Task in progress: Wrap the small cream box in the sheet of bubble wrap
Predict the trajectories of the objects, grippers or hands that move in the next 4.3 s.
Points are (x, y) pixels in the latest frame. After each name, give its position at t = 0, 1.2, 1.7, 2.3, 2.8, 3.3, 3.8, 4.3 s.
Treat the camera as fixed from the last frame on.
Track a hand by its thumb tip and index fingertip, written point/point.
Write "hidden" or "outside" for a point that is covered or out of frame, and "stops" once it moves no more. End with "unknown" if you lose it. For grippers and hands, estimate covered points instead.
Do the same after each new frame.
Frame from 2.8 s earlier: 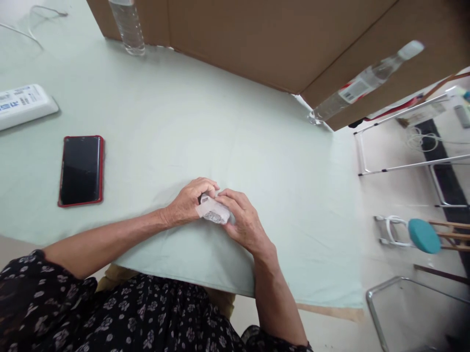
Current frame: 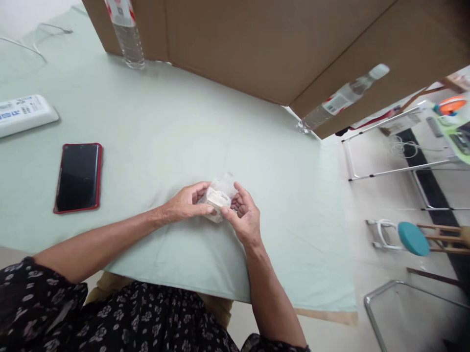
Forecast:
small cream box: (217, 201) (215, 214) (214, 211) (211, 206) (214, 201) (215, 204) (211, 201) (209, 199)
clear bubble wrap sheet: (220, 197) (216, 211) (213, 206) (213, 201) (214, 198) (215, 202) (211, 200) (209, 198)
left hand: (217, 211)/(222, 187) (216, 218)/(222, 202) (218, 210)/(219, 198) (215, 196)/(218, 190) (214, 200)/(217, 186) (215, 202)/(213, 191) (208, 199)/(210, 183) (206, 198)/(210, 183)
right hand: (221, 206)/(232, 182) (230, 203)/(228, 204) (222, 208)/(217, 207) (216, 213)/(210, 205) (215, 215)/(208, 209) (211, 214)/(224, 187) (207, 211)/(214, 188) (208, 208)/(208, 196)

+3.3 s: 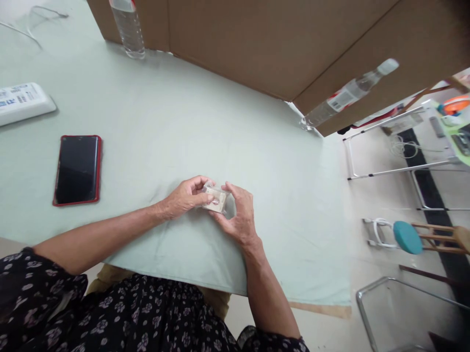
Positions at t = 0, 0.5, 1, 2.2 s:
small cream box: (216, 199) (211, 197) (210, 194) (207, 193)
clear bubble wrap sheet: (216, 198) (211, 196) (210, 193) (207, 192)
left hand: (215, 197)/(214, 186) (209, 194)/(211, 178) (207, 193)/(211, 178) (200, 184)/(206, 174)
right hand: (211, 209)/(225, 182) (207, 206)/(215, 183) (209, 204)/(208, 191) (206, 204)/(216, 180)

